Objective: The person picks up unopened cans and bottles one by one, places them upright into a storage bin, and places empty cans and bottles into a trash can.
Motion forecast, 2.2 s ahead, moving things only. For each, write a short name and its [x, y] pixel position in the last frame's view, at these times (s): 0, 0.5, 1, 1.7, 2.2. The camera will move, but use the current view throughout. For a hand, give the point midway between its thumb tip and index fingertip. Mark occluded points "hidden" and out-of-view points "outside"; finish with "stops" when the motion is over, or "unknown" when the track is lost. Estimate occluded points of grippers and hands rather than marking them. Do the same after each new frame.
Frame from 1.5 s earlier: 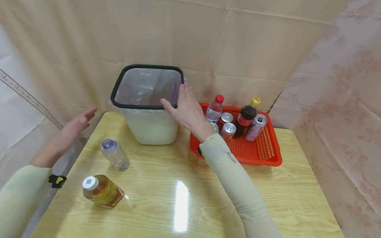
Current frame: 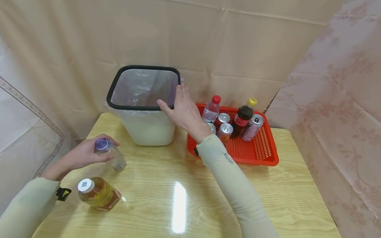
clear plastic bottle with purple cap: [111, 155] [98, 145] [82, 129] [85, 89] [119, 80]
left hand: [116, 151] [103, 140] [88, 125] [90, 83] [124, 75]

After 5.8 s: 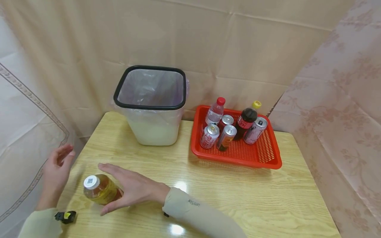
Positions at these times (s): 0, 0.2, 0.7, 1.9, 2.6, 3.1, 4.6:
amber tea bottle with white cap: [103, 190] [102, 190] [103, 190] [181, 161] [247, 142] [255, 134] [245, 140]
left hand: [71, 147] [73, 148] [75, 150] [119, 146] [140, 151] [147, 154] [148, 156]
right hand: [101, 187] [97, 190] [95, 190] [177, 155] [248, 130] [257, 124] [245, 131]

